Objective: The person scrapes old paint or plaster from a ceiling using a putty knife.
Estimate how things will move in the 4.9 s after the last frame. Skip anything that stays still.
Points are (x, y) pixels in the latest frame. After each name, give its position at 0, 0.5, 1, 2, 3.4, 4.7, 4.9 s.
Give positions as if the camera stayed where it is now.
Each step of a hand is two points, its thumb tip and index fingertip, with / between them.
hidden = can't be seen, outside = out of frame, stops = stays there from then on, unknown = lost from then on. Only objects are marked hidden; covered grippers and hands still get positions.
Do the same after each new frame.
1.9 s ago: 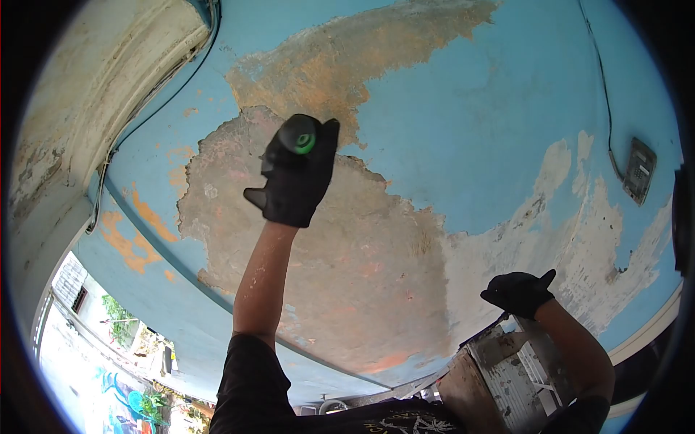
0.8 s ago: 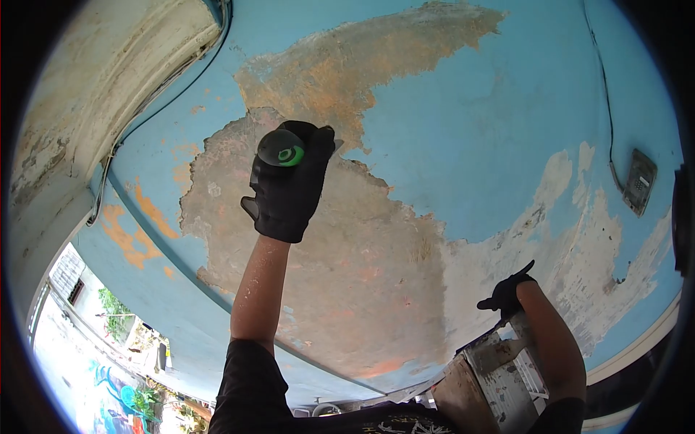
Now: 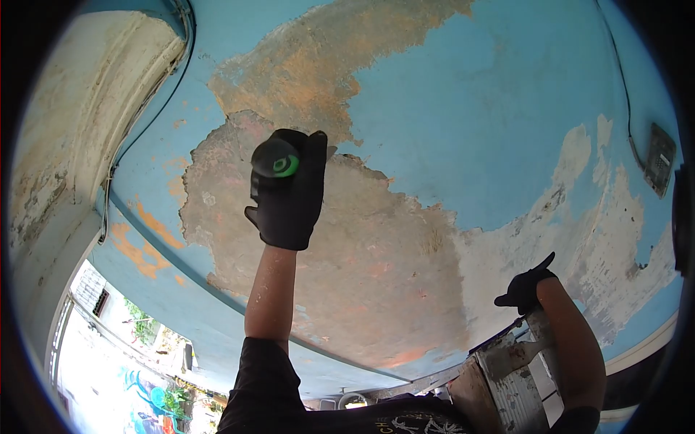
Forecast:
putty knife with black and green handle: (285, 163) (285, 166) (276, 169) (305, 141) (274, 167) (291, 141) (265, 161)
left hand: (316, 138)/(311, 148) (318, 139)/(309, 149) (310, 138)/(305, 147) (333, 141)/(328, 145) (298, 134)/(295, 142) (299, 125)/(284, 137) (295, 120)/(299, 125)

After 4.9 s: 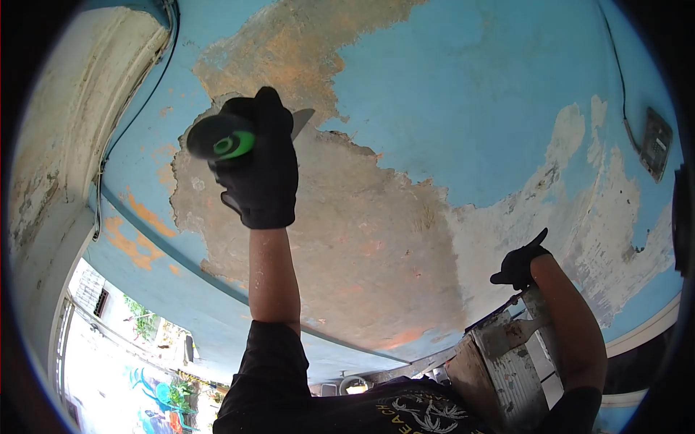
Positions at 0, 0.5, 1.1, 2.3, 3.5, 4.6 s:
putty knife with black and green handle: (248, 138) (281, 129) (261, 136) (360, 275) (348, 115) (330, 127)
left hand: (276, 96)/(281, 101) (313, 93)/(307, 101) (288, 88)/(295, 102) (372, 273)/(375, 265) (326, 228)/(331, 237) (327, 228)/(333, 234)
right hand: (495, 276)/(525, 284) (494, 277)/(525, 285) (495, 276)/(524, 283) (487, 268)/(502, 262) (355, 59)/(369, 97) (344, 89)/(357, 120)

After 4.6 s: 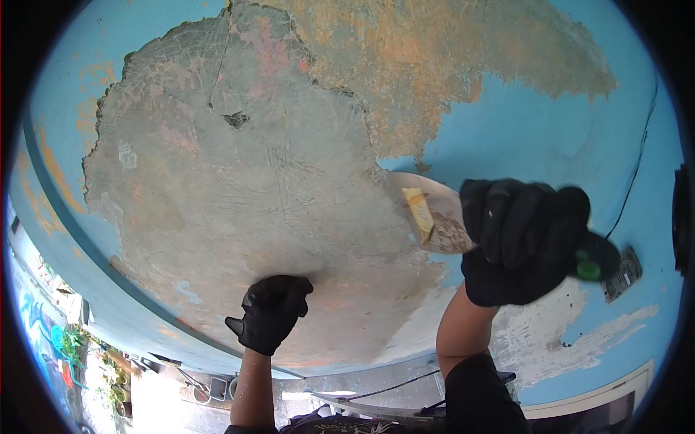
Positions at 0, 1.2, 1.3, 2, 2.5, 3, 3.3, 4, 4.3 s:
putty knife with black and green handle: (483, 228) (512, 248) (492, 234) (493, 238) (504, 243) (510, 253) (440, 381) (323, 367) hidden
left hand: (305, 283)/(308, 291) (302, 286)/(307, 292) (303, 285)/(308, 291) (305, 283)/(309, 291) (305, 285)/(308, 292) (305, 284)/(308, 292) (303, 286)/(305, 290) (367, 404)/(376, 366) unknown
right hand: (604, 247)/(545, 262) (567, 246)/(548, 247) (567, 239)/(556, 232) (607, 263)/(552, 280) (606, 271)/(555, 277) (579, 265)/(550, 257) (435, 359)/(389, 332) (464, 414)/(470, 372) (471, 401)/(479, 380)

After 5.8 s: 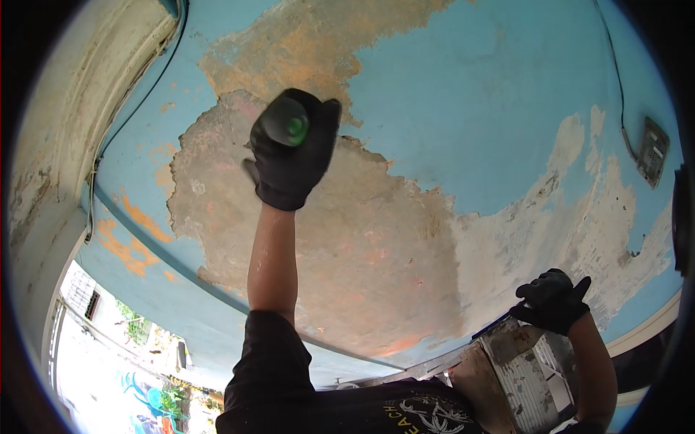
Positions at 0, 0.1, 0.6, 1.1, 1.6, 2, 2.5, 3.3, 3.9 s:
putty knife with black and green handle: (291, 128) (269, 144) (275, 140) (266, 148) (274, 141) (279, 153) (284, 140) (292, 142) (285, 155)
left hand: (319, 111)/(308, 123) (314, 111)/(306, 121) (313, 116)/(303, 124) (304, 118)/(296, 127) (302, 131)/(294, 140) (306, 123)/(299, 127) (314, 114)/(310, 122) (322, 111)/(319, 123) (309, 123)/(305, 130)

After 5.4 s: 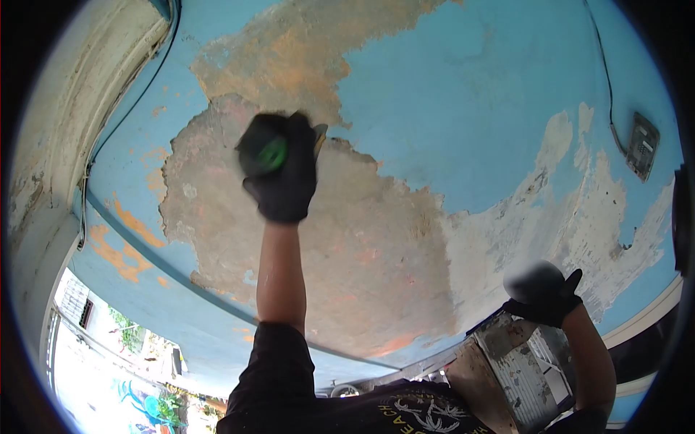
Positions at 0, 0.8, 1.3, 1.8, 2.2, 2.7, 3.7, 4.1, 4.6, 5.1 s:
putty knife with black and green handle: (275, 152) (272, 147) (269, 148) (265, 155) (286, 142) (272, 158) (451, 252) (394, 128) (346, 137) (377, 147)
left hand: (294, 113)/(294, 122) (301, 119)/(297, 129) (300, 117)/(298, 126) (298, 120)/(293, 122) (305, 116)/(302, 122) (290, 131)/(284, 138) (459, 279)/(451, 222) (309, 242)/(310, 256) stops
right hand: (509, 307)/(519, 292) (507, 311)/(515, 295) (508, 309)/(518, 293) (509, 308)/(517, 292) (509, 308)/(518, 294) (508, 308)/(516, 293) (413, 253)/(414, 214) (447, 36)/(427, 82) (383, 107)/(379, 130) (424, 143)/(418, 152)

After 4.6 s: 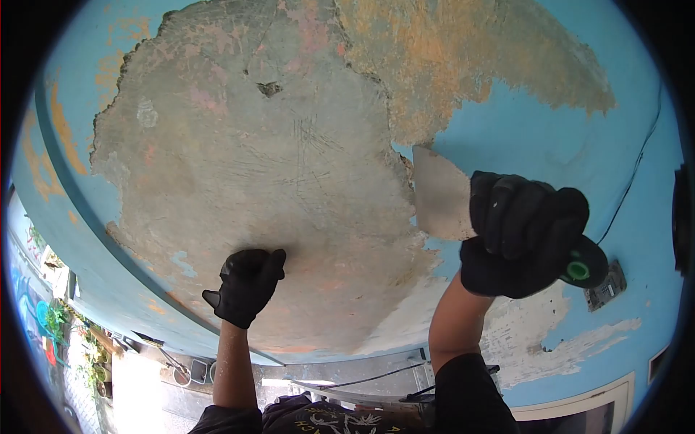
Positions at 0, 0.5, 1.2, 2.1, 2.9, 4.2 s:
putty knife with black and green handle: (491, 215) (481, 228) (485, 253) (478, 243) (494, 253) (331, 380)
left hand: (282, 251)/(278, 275) (282, 255)/(278, 277) (283, 253)/(278, 277) (282, 254)/(279, 277) (284, 252)/(278, 278) (321, 371)/(318, 335)
right hand: (590, 254)/(553, 258) (554, 281)/(535, 278) (528, 284)/(518, 264) (566, 271)/(521, 278) (543, 253)/(521, 248) (327, 411)/(288, 377)

